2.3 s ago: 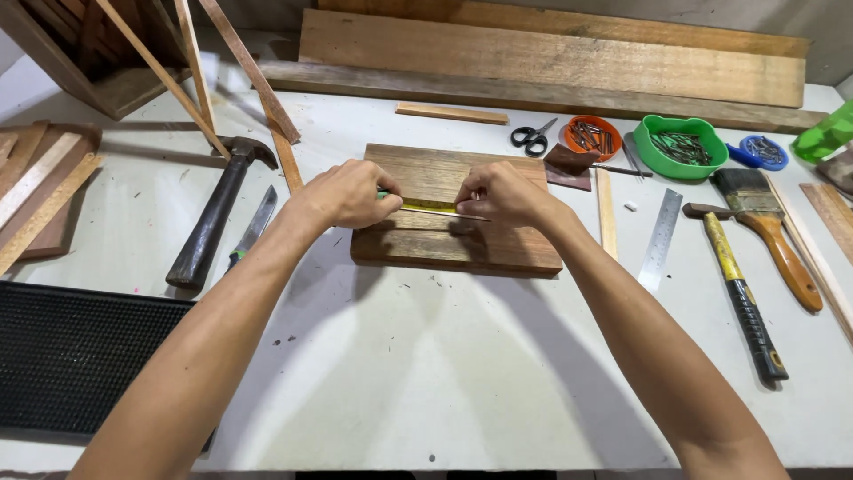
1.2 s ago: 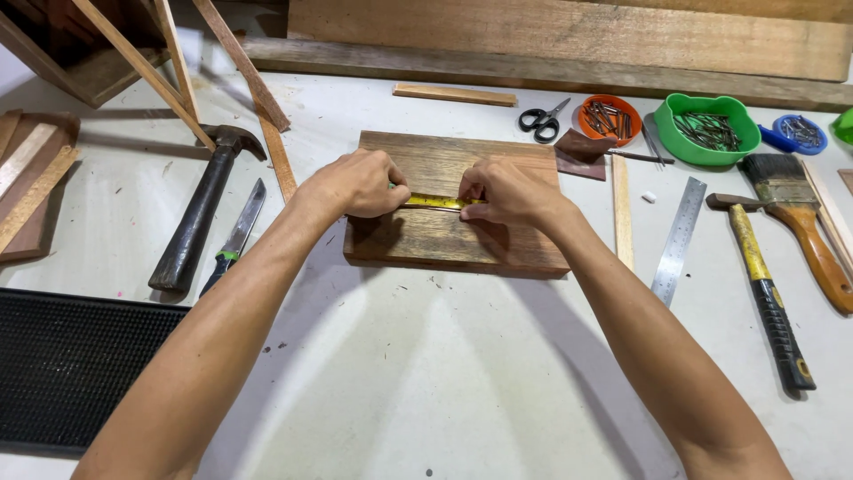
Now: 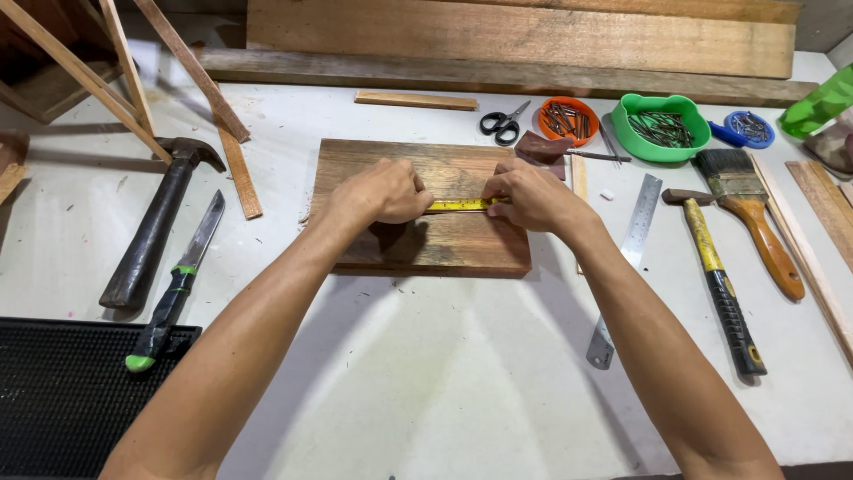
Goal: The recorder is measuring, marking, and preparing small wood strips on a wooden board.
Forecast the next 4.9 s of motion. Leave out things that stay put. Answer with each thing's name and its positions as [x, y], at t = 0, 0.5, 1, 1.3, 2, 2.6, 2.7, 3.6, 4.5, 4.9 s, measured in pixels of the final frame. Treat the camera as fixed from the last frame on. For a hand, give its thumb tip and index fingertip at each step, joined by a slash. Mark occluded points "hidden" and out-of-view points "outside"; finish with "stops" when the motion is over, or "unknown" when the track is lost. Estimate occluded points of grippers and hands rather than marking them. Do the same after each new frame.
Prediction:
green and black tape measure: [429, 205] [425, 204] [404, 211] [348, 205] [357, 189] [357, 193] [359, 191] [343, 191] stops
small white chalk piece: [606, 195] [606, 195] [606, 195] [606, 195] [606, 195] [606, 195] [606, 195] [606, 195] [648, 151] [612, 151]
left hand: [421, 199]/[422, 203] [420, 201]/[415, 208] [398, 205]/[389, 207] [343, 206]/[348, 203] [375, 188]/[368, 183] [369, 214]/[362, 187] [373, 213]/[363, 181] [598, 183]/[592, 176] [646, 158]/[644, 150] [612, 159]/[608, 153]
right hand: [490, 213]/[487, 200] [433, 204]/[445, 197] [427, 215]/[443, 200] [437, 215]/[450, 206] [435, 211]/[445, 203] [443, 209]/[441, 202] [448, 209]/[445, 200] [636, 192]/[638, 178] [652, 162]/[657, 156] [621, 157]/[627, 151]

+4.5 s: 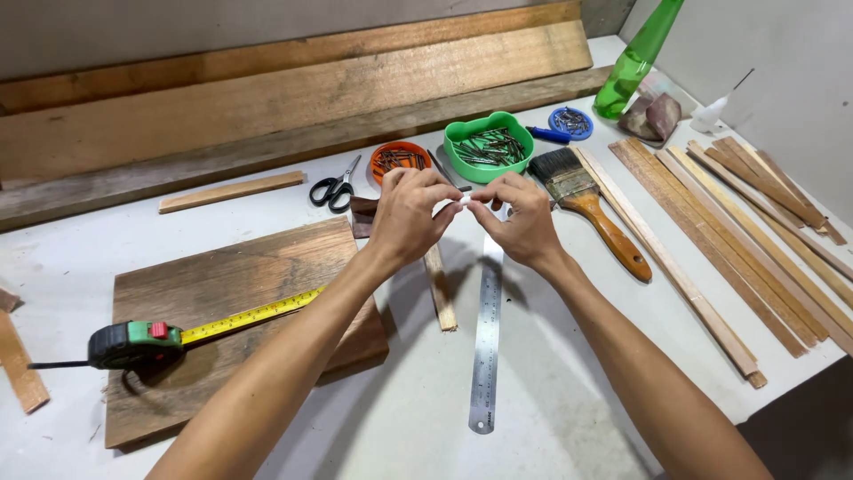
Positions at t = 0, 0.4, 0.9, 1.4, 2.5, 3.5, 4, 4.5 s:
small white chalk piece: [465, 199] [417, 217] [293, 272] hidden [289, 307] hidden hidden hidden
left hand: [460, 210]/[458, 201] [412, 234]/[408, 226] [284, 301]/[278, 287] [247, 332]/[249, 329] [253, 339]/[251, 337] [257, 354]/[261, 342] [411, 291]/[411, 279] [458, 244]/[465, 236]
right hand: [470, 210]/[474, 203] [423, 227]/[425, 219] [292, 288]/[294, 278] [291, 325]/[279, 318] [281, 321]/[284, 316] [307, 339]/[302, 325] [421, 295]/[423, 288] [477, 252]/[474, 249]

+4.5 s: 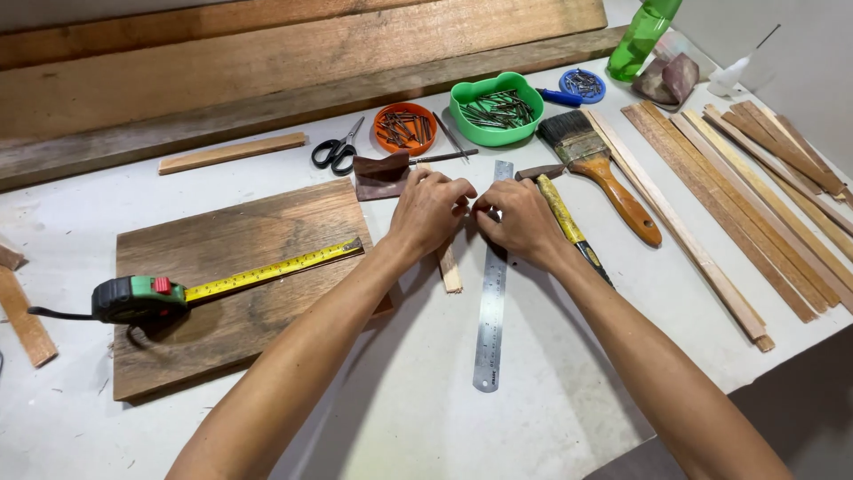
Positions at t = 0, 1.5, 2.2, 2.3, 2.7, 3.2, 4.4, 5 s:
green and black tape measure: [140, 300] [220, 313] [168, 302] [170, 303] [154, 296] [174, 280] [201, 291] [138, 346]
left hand: [462, 208]/[470, 199] [196, 333]/[186, 313] [132, 351]/[128, 310] [133, 353]/[125, 310] [148, 328]/[111, 320] [161, 313]/[157, 277] [189, 325]/[164, 269] [100, 402]/[62, 362]
right hand: [481, 216]/[478, 213] [224, 312]/[217, 291] [198, 320]/[213, 300] [200, 318]/[216, 297] [195, 315]/[212, 292] [237, 271]/[261, 265] [227, 294]/[236, 282] [131, 345]/[111, 334]

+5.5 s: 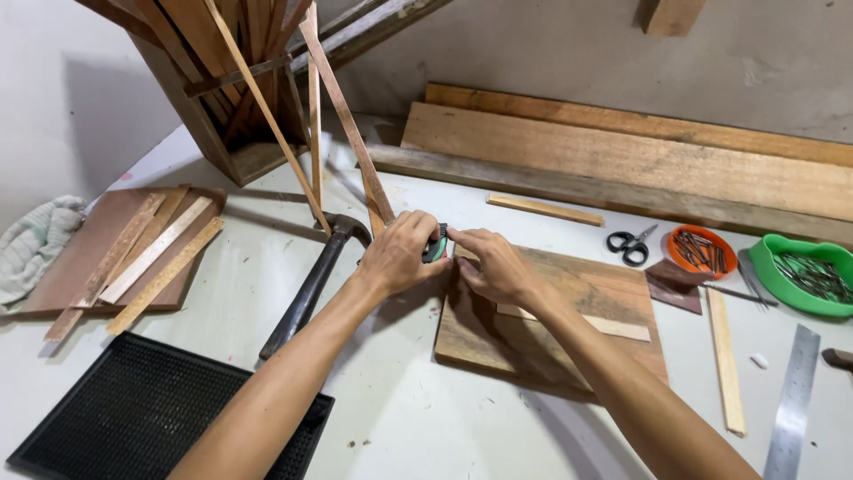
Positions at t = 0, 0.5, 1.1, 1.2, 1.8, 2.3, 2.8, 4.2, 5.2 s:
green and black tape measure: [435, 244] [436, 223] [427, 228] [430, 229] [421, 226] stops
steel ruler: [792, 416] [792, 416] [792, 416] [792, 416] [792, 416] [792, 416] [743, 390] [750, 401] [754, 397]
left hand: [446, 262]/[431, 240] [444, 229]/[433, 209] [436, 241]/[428, 219] [438, 254]/[431, 242] [551, 354]/[533, 348] [718, 405]/[707, 380] [808, 401]/[789, 383] [826, 404]/[795, 405] [837, 414]/[819, 409]
right hand: [463, 261]/[448, 227] [460, 225]/[445, 202] [462, 252]/[453, 234] [469, 264]/[460, 249] [589, 368]/[584, 349] [797, 435]/[797, 408] [841, 435]/[829, 417] [840, 473]/[847, 446] outside

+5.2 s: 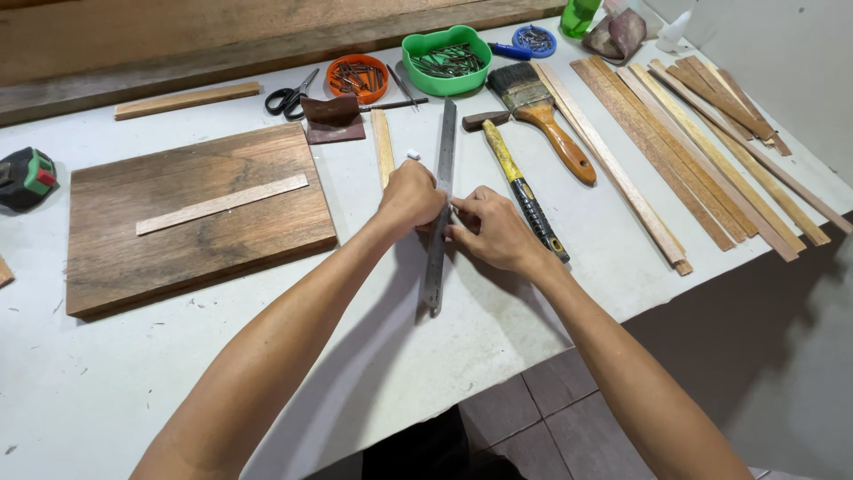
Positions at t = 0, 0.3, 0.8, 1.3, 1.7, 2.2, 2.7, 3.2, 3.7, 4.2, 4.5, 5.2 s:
small white chalk piece: [413, 155] [413, 155] [413, 155] [413, 155] [413, 155] [413, 155] [413, 155] [413, 155] [413, 155] [413, 155] [413, 155] [394, 165]
steel ruler: [441, 207] [419, 192] [254, 224] [193, 252] [211, 249] [211, 251] [230, 254] [234, 264] [238, 264] [220, 260] stops
left hand: [439, 195]/[432, 197] [422, 181]/[418, 188] [248, 219]/[255, 228] [164, 249]/[163, 228] [179, 246]/[178, 219] [182, 236]/[169, 203] [206, 241]/[186, 226] [215, 272]/[200, 220] [227, 241]/[219, 211] [371, 207]/[363, 194] [391, 169]/[388, 158] [387, 170]/[380, 159]
right hand: [451, 229]/[451, 203] [425, 233]/[431, 162] [267, 273]/[246, 197] [209, 288]/[188, 221] [211, 263]/[211, 227] [208, 267]/[212, 227] [213, 267]/[219, 226] [219, 274]/[220, 231] [276, 263]/[274, 228] [402, 208]/[404, 183] [410, 181]/[414, 165] [394, 169]/[401, 157]

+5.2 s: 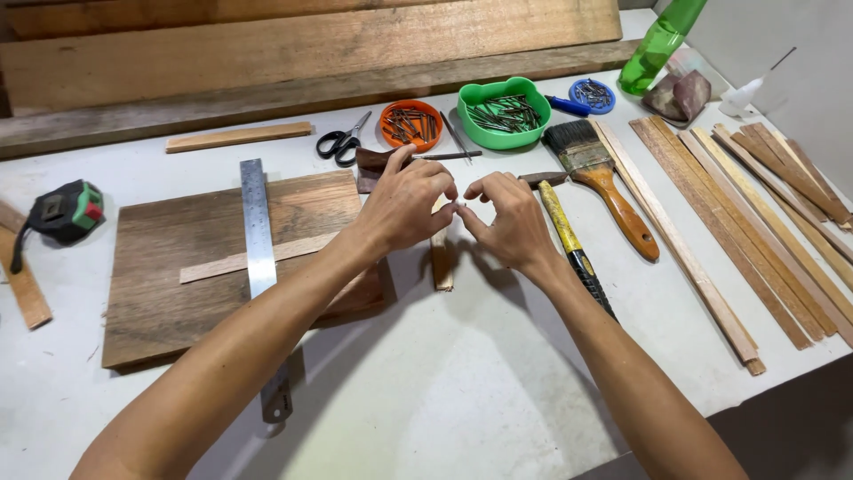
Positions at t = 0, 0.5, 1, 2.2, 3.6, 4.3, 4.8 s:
small white chalk piece: [456, 204] [343, 235] [287, 236] [291, 258] [309, 235] [467, 256] hidden
left hand: [453, 213]/[447, 200] [328, 250]/[315, 241] [262, 303]/[249, 238] [257, 304]/[254, 235] [276, 264]/[275, 247] [457, 272]/[453, 260] [495, 193]/[488, 188]
right hand: [461, 213]/[471, 201] [340, 254]/[340, 237] [269, 255]/[256, 240] [269, 264]/[273, 258] [292, 247]/[292, 238] [466, 268]/[471, 260] [504, 193]/[512, 186]

